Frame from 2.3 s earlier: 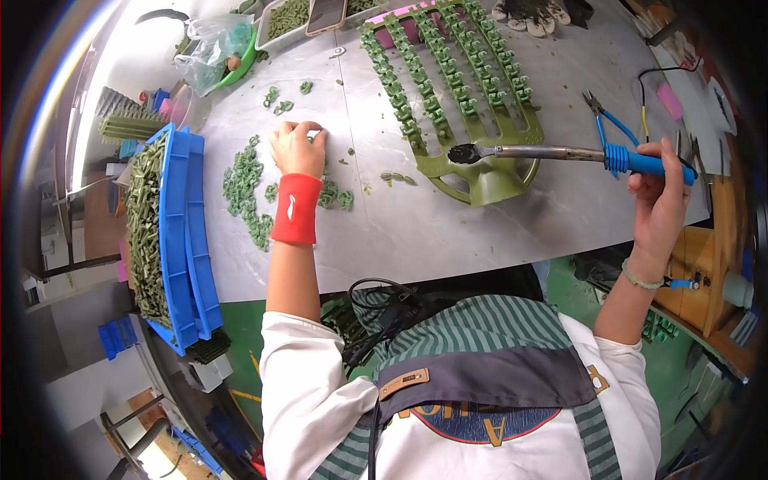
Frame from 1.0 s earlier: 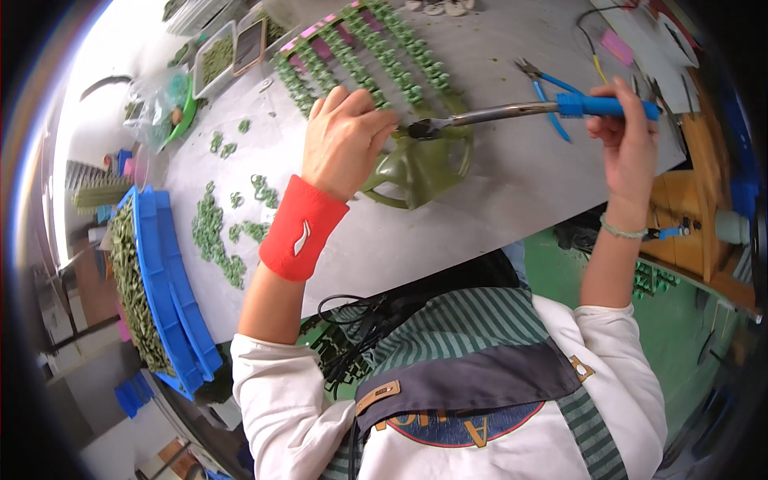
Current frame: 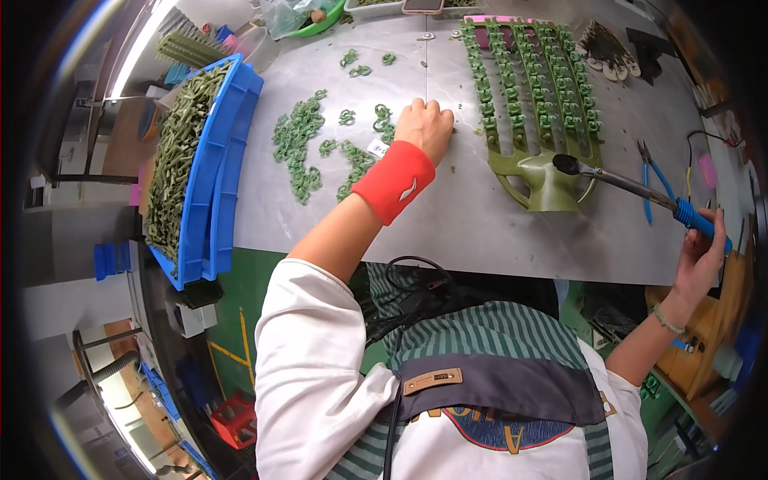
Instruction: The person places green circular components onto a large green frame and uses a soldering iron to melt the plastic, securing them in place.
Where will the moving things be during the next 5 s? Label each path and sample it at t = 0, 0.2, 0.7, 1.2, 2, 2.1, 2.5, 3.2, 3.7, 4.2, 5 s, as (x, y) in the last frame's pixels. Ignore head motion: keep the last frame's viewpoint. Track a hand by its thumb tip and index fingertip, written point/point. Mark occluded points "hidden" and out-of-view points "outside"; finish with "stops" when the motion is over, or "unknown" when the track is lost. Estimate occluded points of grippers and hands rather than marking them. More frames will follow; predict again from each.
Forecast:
blue-handled soldering iron: (646, 192) (644, 192) (654, 196) (656, 199) (654, 190) (653, 186) (661, 200) (657, 212) (659, 218) (660, 221) (671, 257)
left hand: (429, 130)/(437, 123) (423, 111)/(426, 107) (448, 94)/(456, 86) (485, 100)/(493, 92) (567, 138)/(573, 135) (566, 140)/(572, 136) (561, 120)/(565, 109) (418, 133)/(417, 125) (442, 101)/(441, 96) (385, 64)/(378, 57) outside
right hand: (719, 217)/(705, 212) (718, 215)/(705, 211) (721, 222)/(705, 218) (719, 227)/(704, 221) (709, 215)/(694, 209) (706, 210)/(691, 205) (723, 229)/(707, 224) (725, 239)/(711, 236) (727, 248)/(713, 243) (728, 253)/(716, 251) (732, 300)/(725, 292)

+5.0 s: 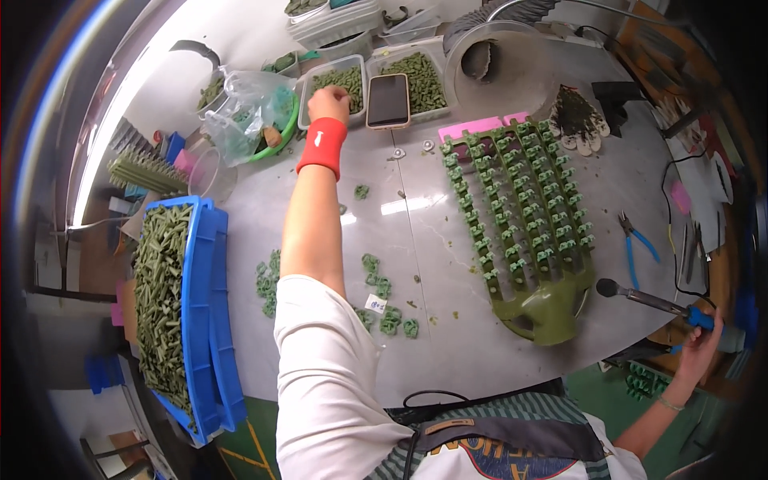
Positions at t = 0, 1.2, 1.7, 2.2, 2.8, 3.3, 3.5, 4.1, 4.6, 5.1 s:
blue-handled soldering iron: (658, 302) (649, 286) (659, 291) (662, 285) (670, 276) (640, 89) (614, 86) (654, 121) stops
green frame loaded with ring components: (522, 222) (522, 222) (522, 222) (522, 222) (522, 222) (522, 222) (512, 228) (529, 233) (562, 218) (523, 241)
left hand: (348, 101)/(344, 97) (424, 276)/(424, 267) (426, 281)/(432, 276) (570, 262)/(574, 255) (573, 252)/(581, 244) (489, 345)/(489, 324) (501, 333)/(501, 312) (527, 333)/(529, 310) (566, 385)/(570, 346) (513, 344)/(521, 326)
right hand: (720, 316)/(712, 311) (707, 283)/(699, 279) (709, 284)/(697, 285) (702, 280)/(688, 278) (707, 270)/(694, 269) (678, 96)/(672, 98) (652, 80)/(648, 86) (592, 343)/(600, 309) (558, 366)/(597, 321) (578, 328)/(547, 309)

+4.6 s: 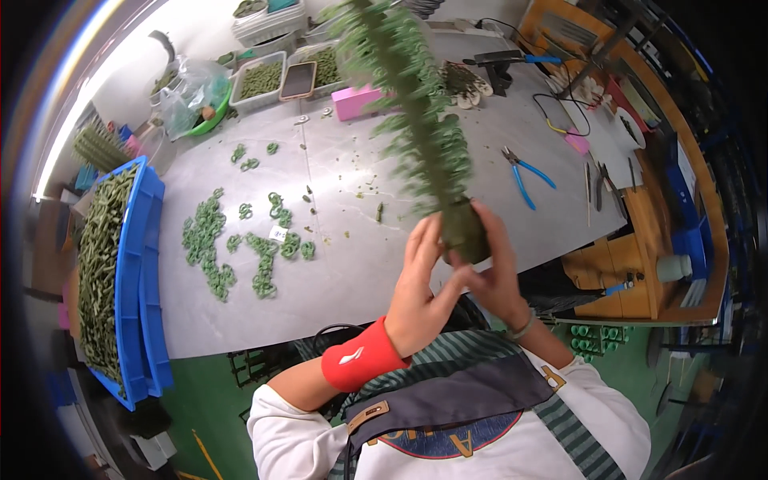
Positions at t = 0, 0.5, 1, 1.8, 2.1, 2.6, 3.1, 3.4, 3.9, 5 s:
green frame loaded with ring components: (422, 126) (401, 164) stops
blue-handled cutting pliers: (521, 170) (521, 170) (521, 170) (513, 168) (495, 179) (478, 172) (488, 167) (487, 173) (473, 181) (473, 182)
small green ring component: hidden hidden hidden hidden hidden hidden hidden hidden (364, 240) (351, 248)
left hand: (456, 264)/(445, 216) (402, 248)/(410, 239) (397, 233)/(404, 226) (383, 235)/(386, 251) (427, 185)/(427, 178) (452, 171)/(457, 159) (453, 173)/(454, 166) (453, 173)/(454, 166) (362, 235)/(360, 225) (351, 247)/(358, 237)
right hand: (453, 263)/(477, 208) (466, 229)/(432, 218) (456, 217)/(424, 211) (519, 187)/(525, 167) (519, 194)/(508, 169) (509, 181)/(489, 152) (510, 173)/(486, 155) (515, 176)/(491, 155) (505, 191)/(488, 161) (504, 193)/(488, 162)

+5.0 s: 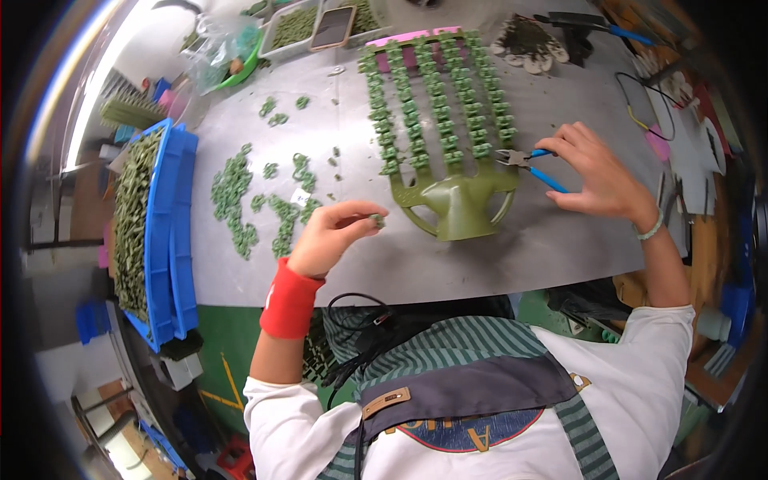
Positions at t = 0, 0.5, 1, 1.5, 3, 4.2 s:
blue-handled soldering iron: (596, 26) (596, 26) (596, 26) (596, 26) (663, 86) (615, 184)
blue-handled cutting pliers: (532, 163) (569, 191) (558, 185) (558, 188) (567, 191) (567, 191)
small green ring component: (377, 221) (358, 219) (386, 236) stops
left hand: (372, 225)/(383, 214) (351, 214)/(359, 209) (386, 240)/(388, 235) (385, 243)/(386, 236) (321, 164)/(321, 155) (501, 152)/(512, 146)
right hand: (561, 192)/(549, 150) (585, 222)/(583, 185) (577, 215)/(572, 177) (576, 219)/(572, 183) (695, 103)/(689, 97) (664, 192)/(650, 190)

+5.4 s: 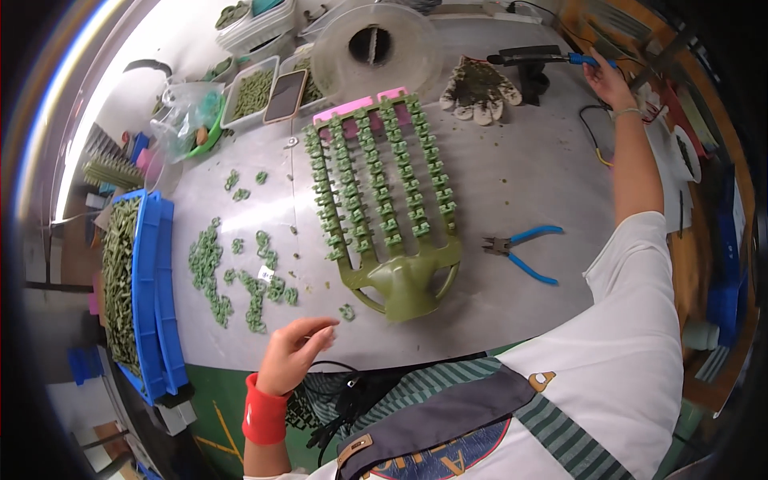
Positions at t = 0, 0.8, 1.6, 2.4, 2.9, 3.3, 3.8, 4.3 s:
green frame loaded with ring components: (386, 204) (395, 203) (575, 364) (534, 392) (529, 382) (521, 379) (547, 408) (689, 388)
left hand: (327, 332)/(335, 325) (388, 289)/(387, 269) (434, 335)/(463, 320) (418, 316)/(437, 299) (238, 280)/(249, 242) (220, 305)/(215, 293) (224, 233)/(226, 226) (243, 243)/(247, 237)
right hand: (591, 50)/(589, 59) (588, 89)/(578, 107) (701, 404)/(718, 379) (539, 397)/(544, 398) (530, 388)/(532, 385) (537, 383)/(539, 382) (560, 416)/(566, 410) unknown

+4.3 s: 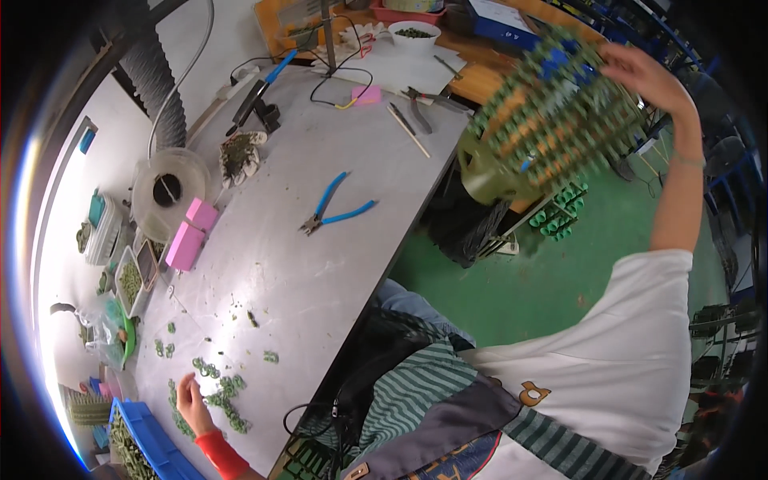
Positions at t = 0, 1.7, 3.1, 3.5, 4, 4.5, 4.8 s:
green frame loaded with ring components: (550, 120) hidden hidden (433, 30) stops
blue-handled cutting pliers: (331, 210) (331, 210) (331, 210) (331, 210) (321, 220) (137, 171) (132, 177)
bare green plastic frame: hidden outside outside (182, 419) (155, 260) (148, 264) (148, 266)
left hand: (192, 382)/(192, 376) (364, 477)/outside outside outside (101, 263)/(110, 254) (85, 219)/(88, 205) (98, 215)/(102, 205)
right hand: (606, 71)/(600, 59) (203, 141)/(189, 163) (230, 326)/(231, 340) (298, 164)/(291, 170) (350, 216)/(322, 194) (177, 170)/(157, 142) (166, 172)/(148, 145)

